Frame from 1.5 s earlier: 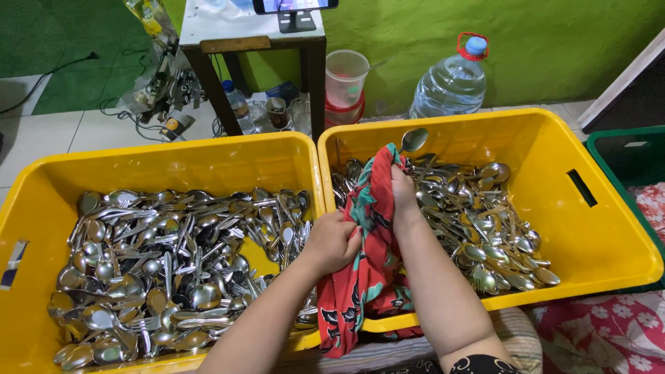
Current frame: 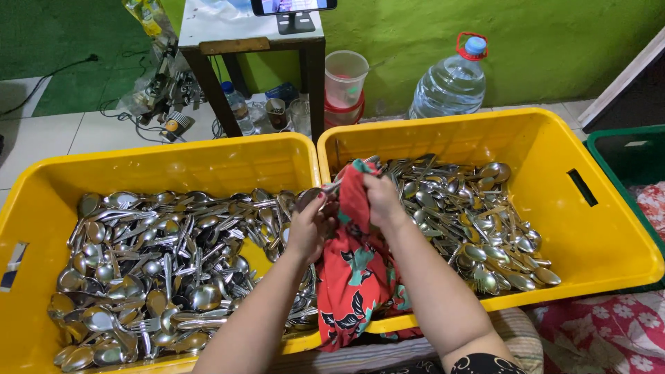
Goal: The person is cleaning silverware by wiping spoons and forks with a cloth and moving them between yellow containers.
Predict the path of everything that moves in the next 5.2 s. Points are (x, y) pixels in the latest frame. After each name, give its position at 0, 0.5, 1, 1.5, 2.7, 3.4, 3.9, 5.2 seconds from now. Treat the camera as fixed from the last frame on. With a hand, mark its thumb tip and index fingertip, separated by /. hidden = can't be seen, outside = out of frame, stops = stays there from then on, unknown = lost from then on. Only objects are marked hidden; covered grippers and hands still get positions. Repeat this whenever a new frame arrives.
steel spoon: (327, 189) (343, 203) (348, 216) (346, 202) hidden hidden hidden hidden
left hand: (318, 189)/(329, 190) (343, 223)/(349, 219) (345, 221)/(347, 224) (345, 216)/(346, 222) (299, 188)/(300, 192) (300, 250)/(287, 246) (306, 275)/(289, 255) (291, 193)/(290, 195)
right hand: (355, 175)/(354, 169) (344, 203)/(343, 193) (346, 180)/(350, 182) (364, 168)/(362, 171) (392, 162)/(400, 159) (356, 169)/(343, 175) (365, 173)/(352, 181) (364, 179)/(353, 176)

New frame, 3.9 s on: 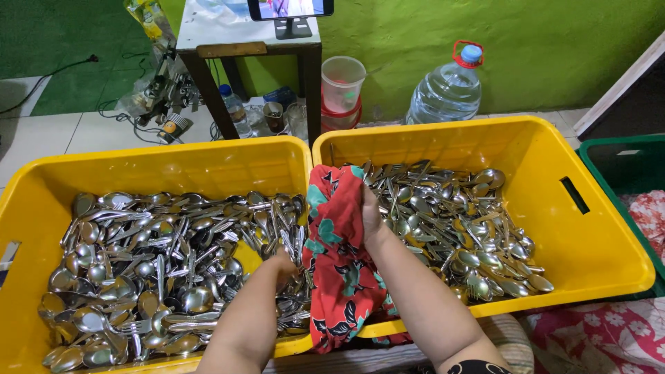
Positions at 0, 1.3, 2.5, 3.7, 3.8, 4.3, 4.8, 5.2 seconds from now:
steel spoons: hidden (280, 186) hidden (335, 209) (335, 205) (332, 187) (334, 198) (336, 207)
left hand: (301, 279)/(284, 258) (287, 196)/(286, 198) (299, 227)/(297, 231) (335, 223)/(337, 224) (340, 227)/(335, 231) (330, 217)/(333, 218) (328, 217)/(331, 219) (336, 218)/(337, 225)
right hand: (360, 177)/(346, 185) (359, 184)/(348, 180) (367, 177)/(357, 182) (341, 190)/(346, 176) (336, 194)/(340, 181) (325, 201)/(330, 194) (328, 204)/(332, 191) (336, 183)/(341, 178)

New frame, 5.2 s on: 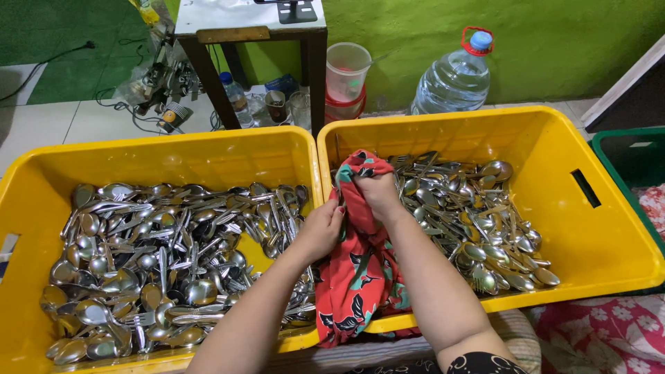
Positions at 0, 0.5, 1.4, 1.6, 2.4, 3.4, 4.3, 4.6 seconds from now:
right hand: (342, 174)/(347, 169) (367, 154)/(366, 164) (339, 209)/(346, 197) (340, 208)/(352, 198) (335, 207)/(345, 197) (335, 205)/(347, 196) (346, 170)/(350, 177) (332, 200)/(337, 182)

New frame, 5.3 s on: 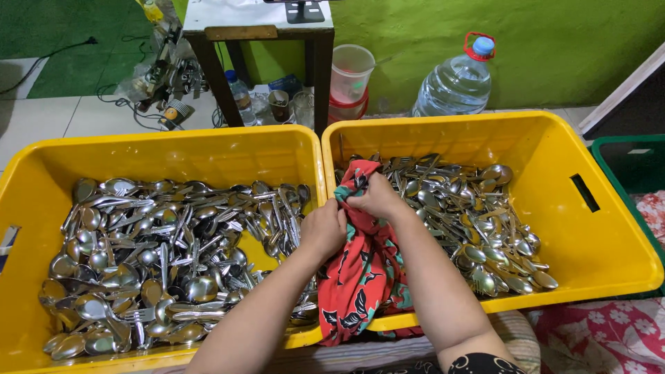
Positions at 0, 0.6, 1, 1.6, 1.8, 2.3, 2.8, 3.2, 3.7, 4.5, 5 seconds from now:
steel spoons: hidden (342, 196) (342, 195) (342, 193) (342, 194) (341, 196) (342, 195) (342, 194) (343, 193) (343, 193) (343, 178)
right hand: (343, 201)/(348, 189) (351, 173)/(360, 184) (348, 200)/(342, 183) (355, 179)/(358, 179) (349, 174)/(355, 171) (356, 180)/(355, 183) (359, 184)/(353, 186) (343, 190)/(343, 184) (351, 169)/(358, 171) (361, 175)/(358, 178) (342, 193)/(344, 185)

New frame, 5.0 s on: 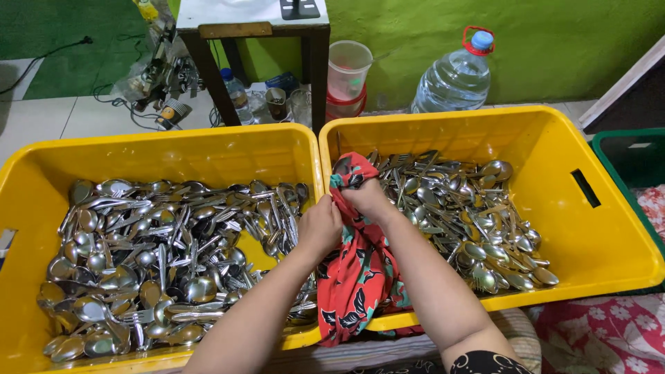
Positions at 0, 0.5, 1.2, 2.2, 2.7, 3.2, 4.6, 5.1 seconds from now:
steel spoons: (341, 175) (342, 190) hidden hidden hidden hidden hidden hidden
left hand: (334, 204)/(331, 213) (338, 207)/(333, 214) (341, 213)/(334, 219) (339, 210)/(333, 217) (336, 205)/(333, 212) (335, 209)/(332, 218) (341, 205)/(341, 210) (350, 205)/(341, 217)
right hand: (340, 190)/(342, 181) (359, 164)/(365, 176) (340, 177)/(357, 179) (340, 184)/(344, 180) (364, 173)/(368, 172) (339, 195)/(344, 172) (368, 181)/(366, 162) (367, 164)/(359, 170)

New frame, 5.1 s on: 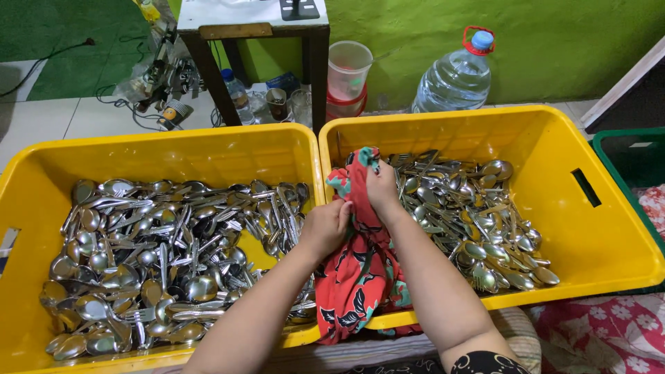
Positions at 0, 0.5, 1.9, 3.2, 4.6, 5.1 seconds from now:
left hand: (349, 206)/(341, 218) (343, 207)/(336, 217) (326, 188)/(336, 210) (331, 186)/(328, 214) (331, 197)/(343, 203) (364, 228)/(363, 194)
right hand: (366, 165)/(358, 171) (341, 184)/(348, 161) (349, 188)/(345, 160) (366, 172)/(355, 163) (337, 182)/(333, 179) (386, 154)/(380, 163)

